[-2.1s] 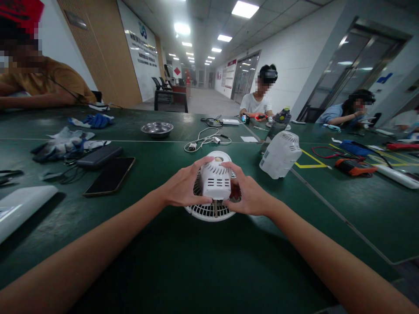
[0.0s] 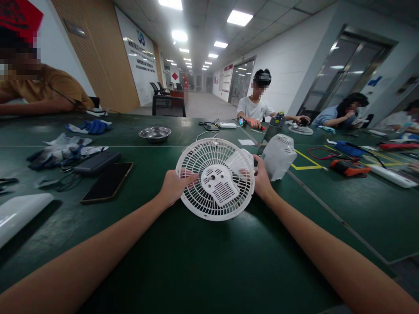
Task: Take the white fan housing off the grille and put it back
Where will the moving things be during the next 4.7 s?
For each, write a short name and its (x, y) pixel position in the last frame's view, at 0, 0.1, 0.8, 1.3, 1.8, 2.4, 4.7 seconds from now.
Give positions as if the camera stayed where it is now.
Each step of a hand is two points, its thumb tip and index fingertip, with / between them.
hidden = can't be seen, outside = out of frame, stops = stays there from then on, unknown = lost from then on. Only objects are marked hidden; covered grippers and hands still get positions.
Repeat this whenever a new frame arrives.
round white fan grille with motor: (215, 180) (213, 178) (209, 176) stops
large white plastic casing: (278, 157) (278, 157) (277, 156) (283, 147) (259, 149) (276, 152) (273, 157)
right hand: (242, 170)/(249, 155) (246, 173)/(252, 156) (272, 163)/(293, 151) (270, 159)/(292, 154) (250, 165)/(265, 157) (275, 156)/(292, 150) (229, 178)/(220, 183)

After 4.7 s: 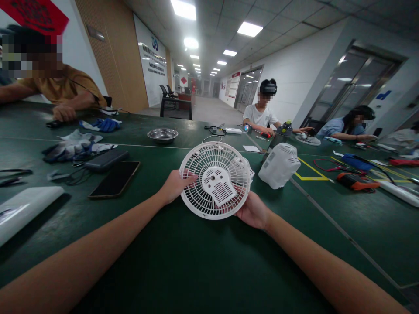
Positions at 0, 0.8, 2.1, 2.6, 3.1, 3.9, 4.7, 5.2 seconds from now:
round white fan grille with motor: (215, 180) (212, 183) (206, 195) stops
left hand: (198, 177)/(197, 177) (177, 159)/(193, 170) (191, 172)/(196, 174) stops
right hand: (234, 184)/(225, 189) (234, 188)/(239, 190) (233, 190)/(233, 184) (234, 186)/(232, 190) (235, 186)/(233, 189) stops

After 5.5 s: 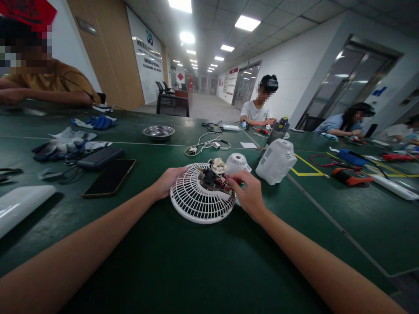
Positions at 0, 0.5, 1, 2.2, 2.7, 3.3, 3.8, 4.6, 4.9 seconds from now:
small white domed fan housing: (238, 165) (238, 165) (238, 165) (238, 165) (238, 165) (237, 167) (232, 162) (218, 173) (219, 172)
right hand: (230, 179)/(227, 179) (229, 181)/(226, 181) (227, 179)/(226, 183) (225, 182)/(220, 175) (228, 182)/(221, 176) (238, 180)/(247, 160) (247, 166)/(242, 163) (227, 191)/(232, 164) (225, 192)/(232, 163)

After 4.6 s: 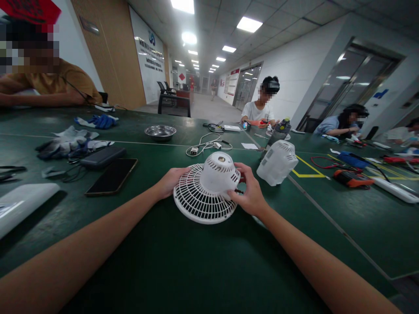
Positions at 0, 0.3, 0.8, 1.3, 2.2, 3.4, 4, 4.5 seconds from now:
round white fan grille with motor: (205, 194) (205, 195) (204, 206) (205, 207) (205, 206) (212, 199) stops
left hand: (191, 170)/(195, 171) (192, 169)/(194, 168) (208, 192)/(209, 174) (209, 196)/(209, 177) (209, 196)/(210, 177) (210, 200)/(212, 155) (210, 202)/(214, 159) (217, 198)/(215, 160)
right hand: (229, 192)/(234, 165) (227, 193)/(234, 163) (226, 197)/(231, 164) (227, 198)/(229, 165) (227, 196)/(230, 168) (225, 200)/(229, 165) (228, 203)/(224, 168) (226, 204)/(230, 163)

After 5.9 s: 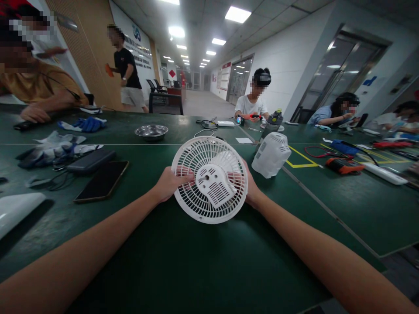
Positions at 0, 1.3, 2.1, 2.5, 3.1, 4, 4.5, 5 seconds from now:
round white fan grille with motor: (209, 180) (205, 178) (206, 179) (205, 178) (206, 178) (207, 178) (206, 178) (207, 169)
small white domed fan housing: (229, 167) (247, 167) hidden hidden (291, 135) (229, 163) (226, 160) (226, 160)
large white plastic casing: (271, 155) (280, 146) (281, 147) (284, 150) (276, 155) stops
left hand: (194, 177)/(192, 173) (192, 176)/(191, 172) (192, 176)/(192, 172) (191, 176)/(192, 173) (192, 176)/(192, 172) (191, 176)/(191, 173) (191, 176)/(190, 172) (174, 156)/(187, 163)
right hand: (231, 171)/(232, 158) (269, 154)/(284, 154) (271, 156)/(290, 150) (284, 152)/(302, 148) (283, 152)/(309, 139) (236, 169)/(236, 167) (225, 179)/(215, 186) (230, 175)/(228, 170)

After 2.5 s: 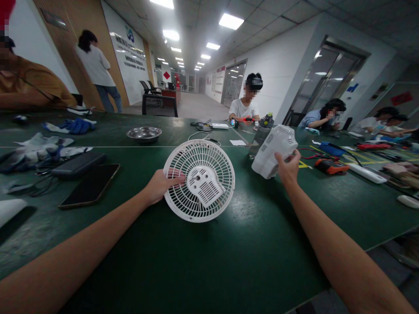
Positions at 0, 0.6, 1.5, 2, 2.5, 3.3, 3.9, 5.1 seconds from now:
round white fan grille with motor: (199, 181) (200, 180) (200, 180) (199, 180) (200, 171) (194, 197) stops
small white domed fan housing: hidden (282, 137) (223, 165) (219, 162) stops
large white plastic casing: (274, 152) (266, 156) stops
black smartphone: (90, 185) (90, 185) (90, 185) (90, 185) (90, 185) (90, 185) (93, 181) (138, 155)
left hand: (185, 178)/(185, 175) (185, 178)/(185, 175) (185, 178)/(184, 175) (184, 178)/(184, 174) (167, 159)/(181, 166) (176, 168)/(181, 168) (125, 172)/(108, 168) (152, 164)/(134, 142)
right hand: (275, 154)/(292, 149) (274, 154)/(298, 141) (229, 171)/(230, 169) (218, 181)/(208, 188) (223, 177)/(221, 172) (216, 196)/(218, 178) stops

